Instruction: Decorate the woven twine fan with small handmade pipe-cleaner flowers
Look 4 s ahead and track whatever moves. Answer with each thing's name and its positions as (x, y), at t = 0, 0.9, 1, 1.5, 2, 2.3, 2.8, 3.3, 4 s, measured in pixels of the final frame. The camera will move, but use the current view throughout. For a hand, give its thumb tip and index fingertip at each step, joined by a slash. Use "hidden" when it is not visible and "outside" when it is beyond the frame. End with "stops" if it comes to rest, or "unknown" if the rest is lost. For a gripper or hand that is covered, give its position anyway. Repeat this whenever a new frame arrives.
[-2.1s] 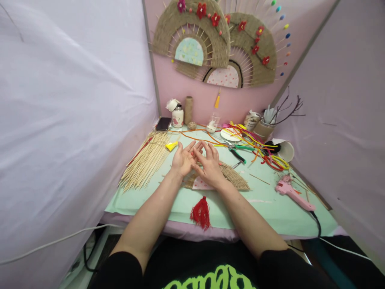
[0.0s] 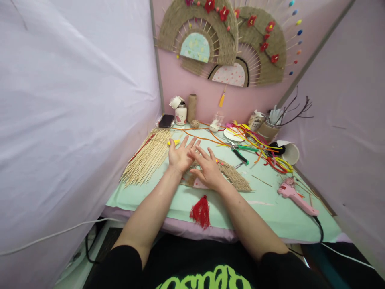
small pink pipe-cleaner bud: hidden hidden hidden hidden hidden (191, 153) (194, 156) (201, 153) (192, 155)
left hand: (172, 138)/(189, 134) (174, 138)/(192, 136) (174, 138)/(192, 137) (178, 138)/(194, 136) (178, 138)/(194, 137) (177, 138)/(194, 138) (180, 137)/(197, 139) (163, 136)/(177, 136) (158, 137)/(171, 136)
right hand: (188, 169)/(188, 149) (187, 171)/(188, 148) (186, 173)/(186, 151) (189, 170)/(189, 148) (189, 170)/(189, 148) (191, 167)/(191, 147) (195, 158)/(193, 149) (202, 152)/(205, 144) (194, 156)/(190, 152)

